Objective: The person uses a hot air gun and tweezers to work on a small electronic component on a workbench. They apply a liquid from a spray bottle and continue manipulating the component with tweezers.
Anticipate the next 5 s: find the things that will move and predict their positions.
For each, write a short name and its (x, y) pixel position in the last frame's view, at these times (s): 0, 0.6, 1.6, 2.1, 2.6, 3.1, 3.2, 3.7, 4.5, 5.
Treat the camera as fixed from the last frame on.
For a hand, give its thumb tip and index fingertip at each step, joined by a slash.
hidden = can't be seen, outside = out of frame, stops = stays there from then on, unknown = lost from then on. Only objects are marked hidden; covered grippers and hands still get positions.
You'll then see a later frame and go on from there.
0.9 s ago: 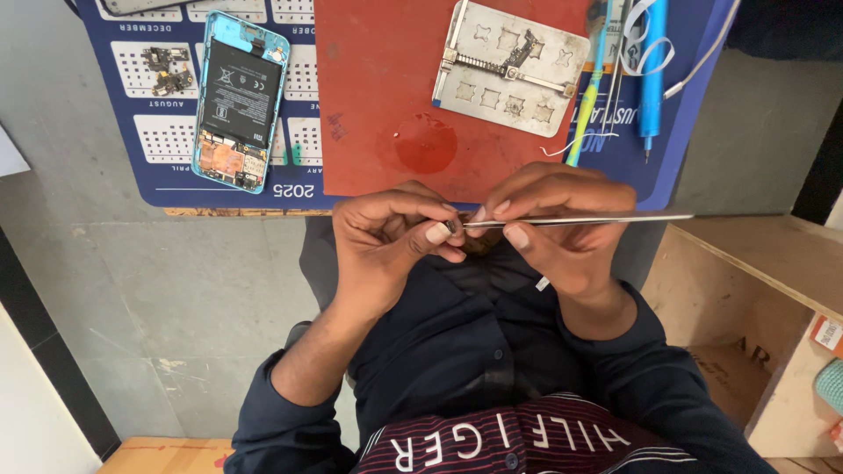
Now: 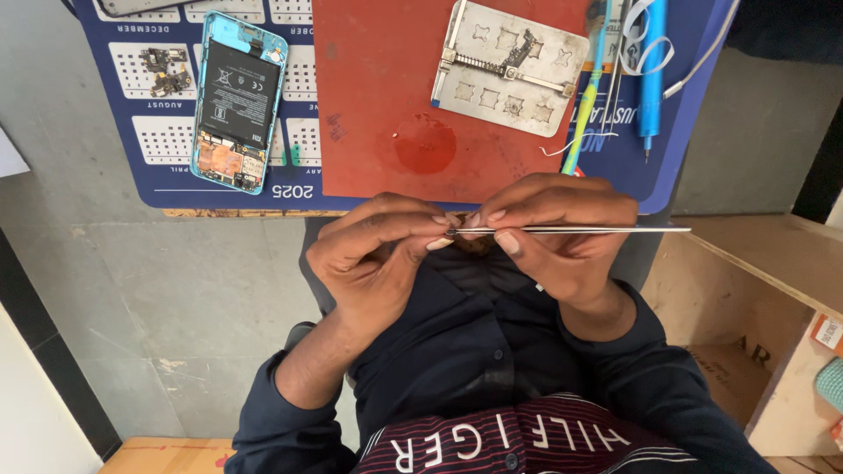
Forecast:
long silver tweezers: (570, 230) (566, 213) (555, 221) (557, 232) (556, 231) (556, 230) (555, 230) (555, 234) (550, 254) (552, 255)
tiny metal electronic component: (450, 234) (447, 237) (440, 227) (437, 224) stops
left hand: (440, 229)/(438, 220) (435, 234)/(438, 224) (426, 221)/(428, 217) (424, 219)/(426, 215) stops
right hand: (498, 232)/(495, 218) (504, 228)/(491, 216) (494, 227)/(480, 211) (489, 229)/(483, 215) (484, 225)/(478, 213) (484, 224)/(476, 214) (484, 223)/(478, 212) (478, 227)/(477, 214) (476, 236)/(479, 219) (474, 241)/(474, 225)

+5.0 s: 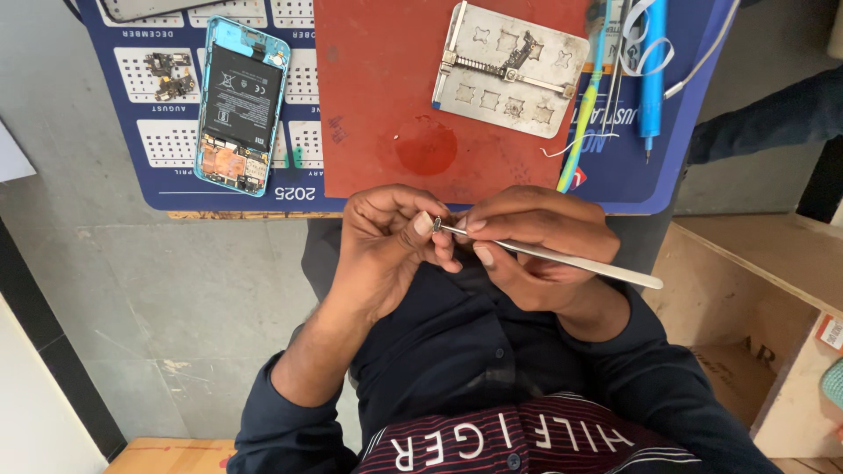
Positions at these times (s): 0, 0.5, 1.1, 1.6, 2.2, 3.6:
long silver tweezers: (553, 255) (559, 239) (554, 231) (588, 218) (579, 223) (571, 213)
tiny metal electronic component: (437, 224) (441, 230) (433, 220) (438, 217) (454, 236) (454, 238)
left hand: (426, 215)/(440, 212) (429, 220)/(446, 215) (426, 220)/(435, 204) (425, 216)/(430, 205) (445, 231)/(449, 223) (442, 227)/(445, 229)
right hand: (476, 242)/(476, 226) (482, 232)/(478, 221) (478, 220)/(476, 201) (494, 220)/(506, 204) (491, 234)/(524, 195) (485, 234)/(498, 224)

